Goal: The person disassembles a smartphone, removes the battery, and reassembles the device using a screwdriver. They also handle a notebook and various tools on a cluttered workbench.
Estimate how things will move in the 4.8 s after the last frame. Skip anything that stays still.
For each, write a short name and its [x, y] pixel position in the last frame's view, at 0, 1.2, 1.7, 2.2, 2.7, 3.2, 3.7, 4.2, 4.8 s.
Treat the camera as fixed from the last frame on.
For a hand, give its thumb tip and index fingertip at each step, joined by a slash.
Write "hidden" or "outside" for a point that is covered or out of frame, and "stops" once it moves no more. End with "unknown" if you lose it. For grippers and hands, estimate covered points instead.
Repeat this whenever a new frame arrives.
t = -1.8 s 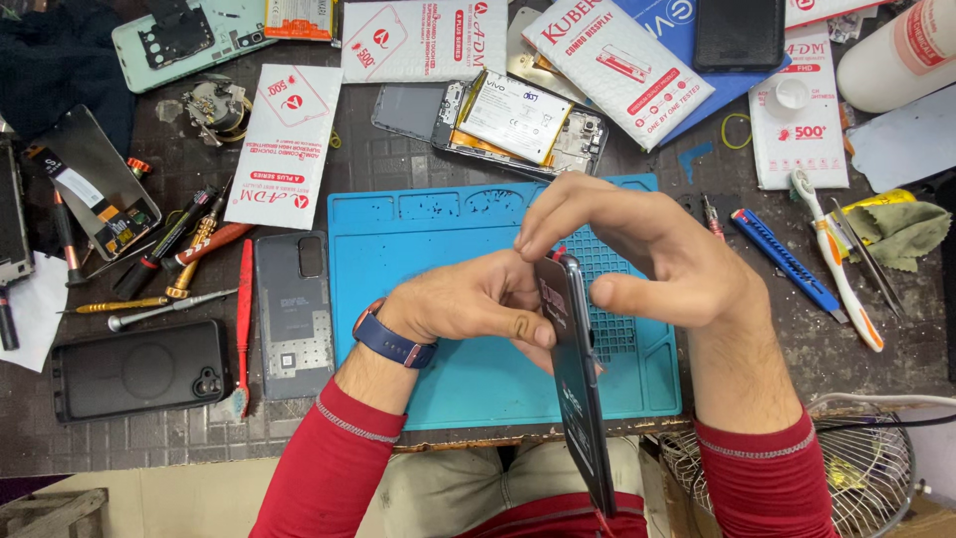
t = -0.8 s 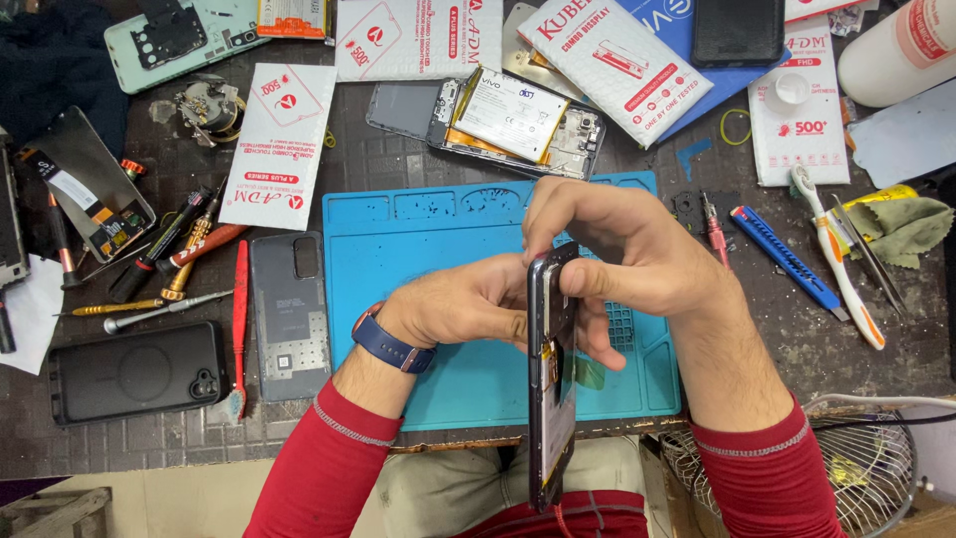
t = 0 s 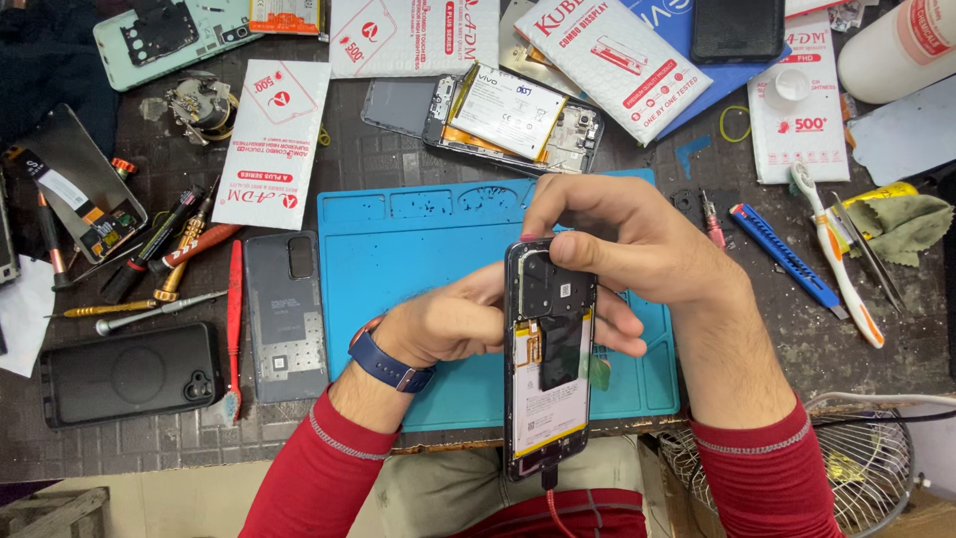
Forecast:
black smartphone with Kuber screen film: [550, 356] [559, 346] [555, 348] [557, 354] [558, 354] [559, 351] [557, 341] [538, 350] [539, 330]
red charging cable: [557, 517] [575, 507] [558, 515] [553, 519] [556, 519] [572, 517] [571, 516] [543, 520] [564, 516]
left hand: [517, 340]/[616, 299] [530, 315]/[616, 262] [547, 302]/[606, 273] [559, 307]/[608, 281] [557, 306]/[609, 275] [548, 302]/[609, 267] [533, 289]/[609, 258] [486, 318]/[611, 265] [484, 291]/[609, 237]
right hand: [557, 249]/[535, 246] [577, 217]/[548, 231] [580, 223]/[576, 211] [589, 230]/[585, 216] [581, 230]/[585, 215] [567, 219]/[581, 207] [612, 170]/[621, 179] [619, 203]/[608, 172] [593, 249]/[578, 200]

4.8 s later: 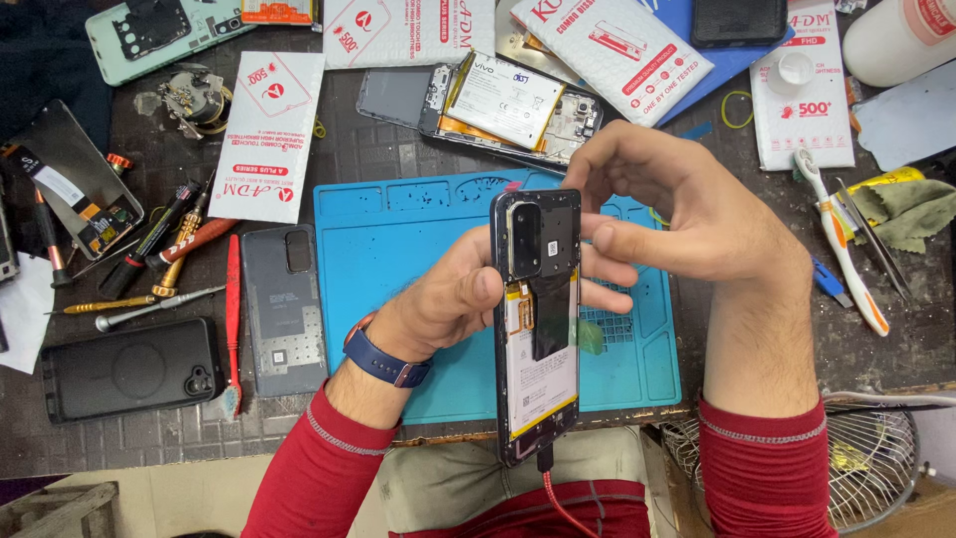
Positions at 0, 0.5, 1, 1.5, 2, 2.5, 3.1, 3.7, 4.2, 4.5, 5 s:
black smartphone with Kuber screen film: [538, 323] [540, 321] [538, 324] [541, 325] [537, 326] [549, 304] [550, 278] [554, 243] [549, 232] stops
red charging cable: [565, 511] [569, 509] [575, 508] [579, 503] [572, 509] [607, 482] [629, 467] [639, 444] [634, 435] [636, 434] [649, 439]
left hand: [479, 284]/[609, 226] [487, 276]/[602, 230] [482, 292]/[600, 229] [493, 293]/[597, 218] [497, 295]/[595, 229] [551, 257]/[569, 224] [545, 224]/[551, 205] [520, 189]/[531, 194] [513, 195]/[514, 189] [515, 195]/[516, 184] [518, 192]/[522, 184]
right hand: [593, 239]/[577, 188] [592, 234]/[567, 191] [584, 239]/[559, 191] [584, 239]/[560, 193] [577, 243]/[554, 197] [633, 118]/[609, 132] [580, 227]/[584, 230] [576, 281]/[558, 242] [578, 259]/[590, 239] [568, 243]/[577, 203] [579, 231]/[570, 205]

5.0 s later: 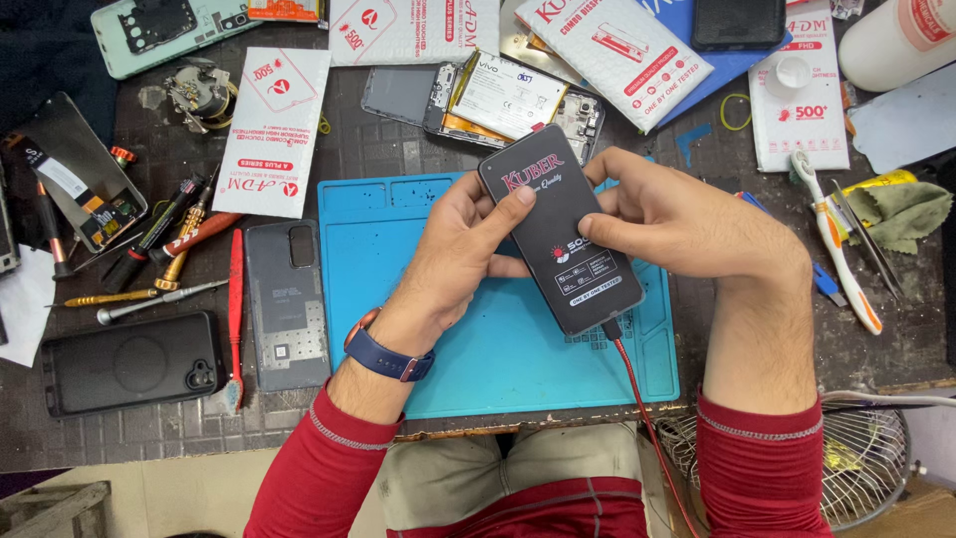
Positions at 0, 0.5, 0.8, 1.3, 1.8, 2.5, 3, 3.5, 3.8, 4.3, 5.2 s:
black smartphone with Kuber screen film: [560, 230] [558, 220] [572, 207] [574, 233] [588, 251] [588, 254] [590, 250] [593, 249] [590, 247] [597, 255] [595, 258]
red charging cable: [653, 433] [659, 423] [674, 416] [673, 435] [659, 457] [659, 456] [660, 451] [668, 456] [665, 449] [666, 452] [657, 443]
small white bottle cap: [790, 73] [790, 73] [790, 73] [790, 73] [769, 82] hidden hidden hidden hidden hidden hidden
blue utility knife: [823, 279] [823, 279] [823, 279] [823, 279] [823, 279] [823, 279] [823, 279] [823, 279] [823, 279] [709, 168] [701, 184]
white and orange toothbrush: [834, 244] [834, 244] [834, 244] [834, 244] [834, 244] [834, 244] [834, 244] [834, 244] [820, 220] [733, 179] [748, 213]
olive green cloth: [901, 214] [901, 214] [901, 214] [901, 214] [901, 214] [901, 214] [901, 214] [901, 214] [901, 214] [842, 225] [729, 103]
left hand: [525, 189]/[528, 183] [530, 198]/[535, 175] [527, 202]/[543, 161] [560, 227]/[567, 216] [571, 243]/[578, 230] [570, 248]/[577, 234] [572, 245]/[578, 230] [574, 247]/[583, 226] [574, 244]/[580, 224] [579, 252]/[585, 224] [576, 256]/[583, 229]
right hand: [585, 229]/[575, 203] [552, 281]/[565, 160] [566, 284]/[582, 141] [573, 273]/[608, 158] [753, 108]/[773, 100] [859, 22]/outside [826, 94]/[904, 43] [843, 137]/outside [766, 269]/[856, 229] [709, 207]/[742, 177] [763, 178]/[824, 109]

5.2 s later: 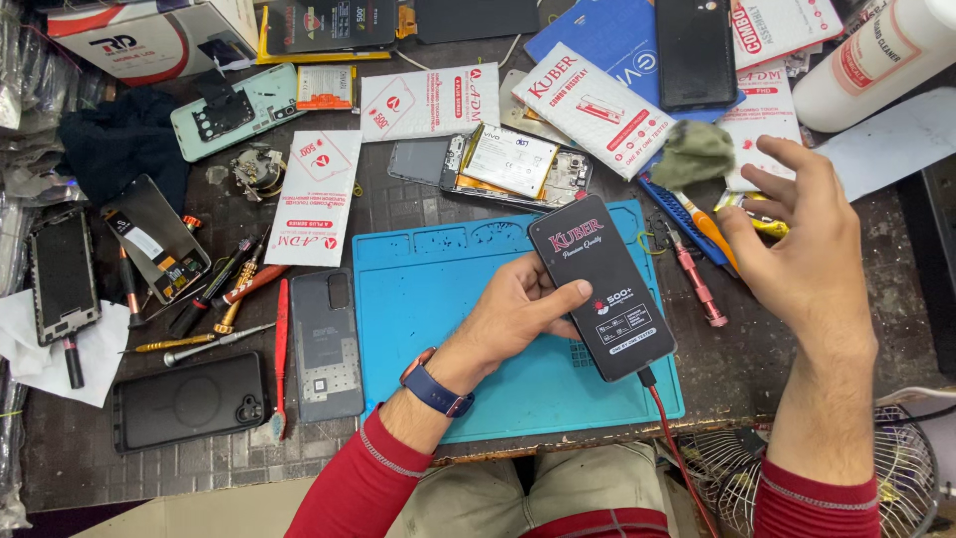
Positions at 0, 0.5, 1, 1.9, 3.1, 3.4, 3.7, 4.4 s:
black smartphone with Kuber screen film: [600, 288] [597, 284] [597, 280] [596, 282] [599, 284] [604, 291] [615, 295] [864, 280]
red charging cable: [675, 454] [682, 462] [680, 458] [688, 470] [685, 475] [756, 457] [822, 441] outside
yellow glue tube: [759, 217] [761, 215] [724, 203] [704, 185] stops
white ADM display packet: [762, 123] [762, 123] [762, 123] [844, 276] [785, 272] stops
left hand: [584, 286]/[589, 266] [579, 282]/[586, 264] [579, 277]/[585, 262] [580, 278]/[587, 262] [585, 285]/[591, 264] [591, 295]/[593, 265] [601, 313]/[605, 274] [570, 281]/[580, 279]
right hand: [735, 212]/[772, 154] [772, 250]/[805, 226] [750, 203]/[786, 188] [843, 332]/[882, 334] [790, 339]/[842, 300] [583, 362]/[662, 278] [600, 360]/[667, 283] [819, 316]/[922, 299]

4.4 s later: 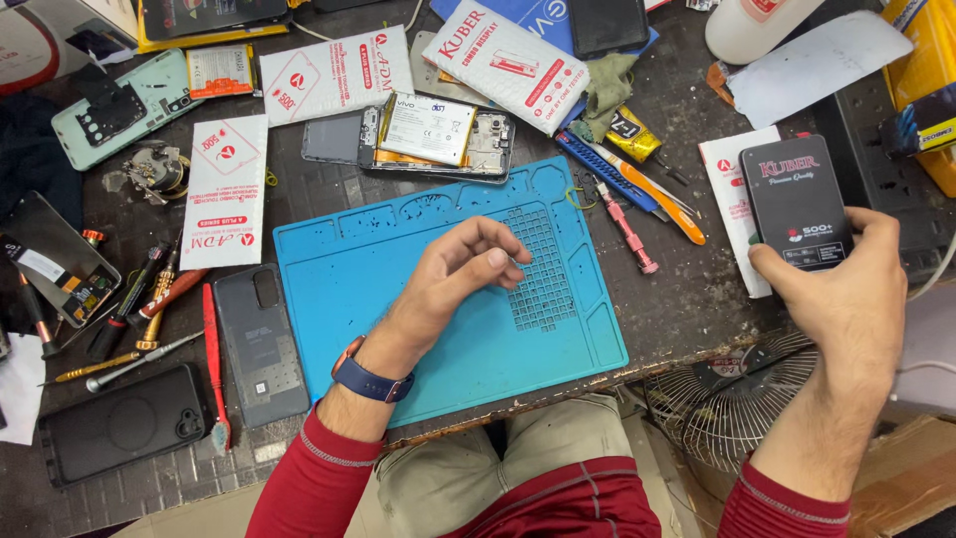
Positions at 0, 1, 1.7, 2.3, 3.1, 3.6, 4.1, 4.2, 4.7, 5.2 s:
black smartphone with Kuber screen film: [799, 212] [771, 199] [746, 206] stops
red charging cable: [901, 321] hidden [765, 329] stops
opened Vivo phone chassis: [436, 140] [436, 140] [415, 141] [426, 144] [426, 148] [431, 144] [435, 144] [435, 144] [440, 145] [449, 249]
white Vivo battery: [427, 129] [427, 129] [427, 129] [424, 132] [424, 135] [431, 134] [434, 135] [436, 135] [448, 135] [443, 223]
gray phone back housing: [332, 138] [332, 138] [332, 138] [332, 138] [325, 143] [328, 134] [325, 131] [323, 131] [365, 136] [365, 136]
left hand: [499, 253]/[514, 249] [486, 244]/[499, 247] [275, 194]/[287, 214] [232, 194]/[256, 214] [235, 197]/[258, 213] [233, 198]/[257, 215] [237, 199]/[261, 214] [236, 199]/[260, 214] [265, 183]/[290, 202] [371, 204]/[411, 213]
right hand: [760, 254]/[855, 224] [744, 234]/[870, 202] [436, 149]/[448, 68] [455, 187]/[448, 97] [452, 182]/[446, 99] [457, 181]/[453, 94] [459, 184]/[455, 97] [459, 183]/[456, 97] [476, 192]/[465, 97] [489, 274]/[437, 180]

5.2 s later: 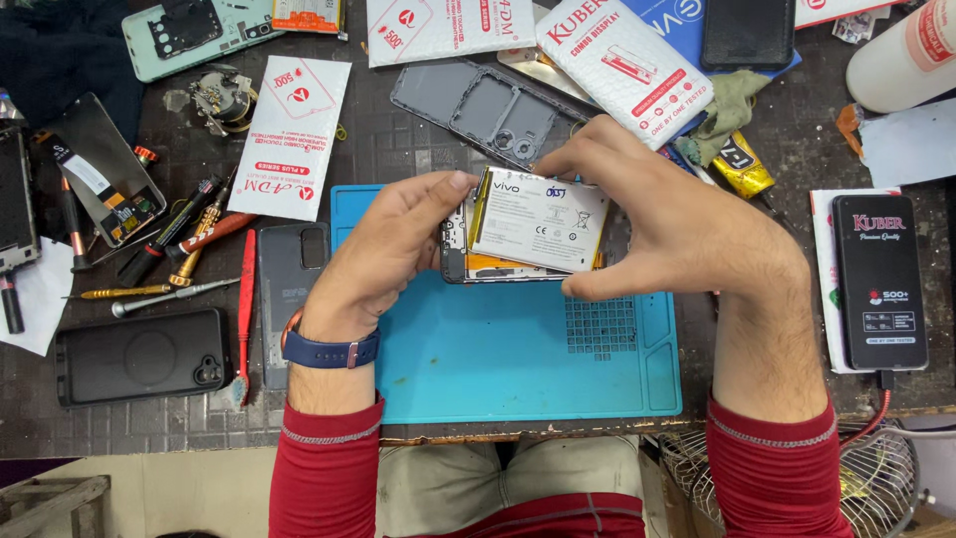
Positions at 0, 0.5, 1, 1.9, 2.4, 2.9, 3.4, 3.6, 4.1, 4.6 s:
opened Vivo phone chassis: [530, 247] [559, 251] [541, 274] [516, 294] [517, 297] [516, 302] stops
white Vivo battery: [539, 220] [574, 203] [667, 107] [593, 180] [537, 274] [508, 294] [501, 299] stops
left hand: [458, 178]/[493, 194] [477, 199]/[505, 202] [484, 239]/[500, 240] [471, 264]/[472, 253] [441, 246]/[459, 236] [449, 252]/[459, 243] [450, 265]/[460, 244] [449, 266]/[460, 243] [453, 265]/[457, 246] [456, 282]/[461, 247]
right hand: [575, 287]/[542, 169] [594, 171]/[589, 176] [698, 112]/[720, 17] [613, 169]/[622, 152] [547, 257]/[572, 248] [526, 284]/[524, 248] [517, 286]/[528, 261] [513, 285]/[518, 260] [512, 294]/[504, 270] [532, 260]/[526, 234]

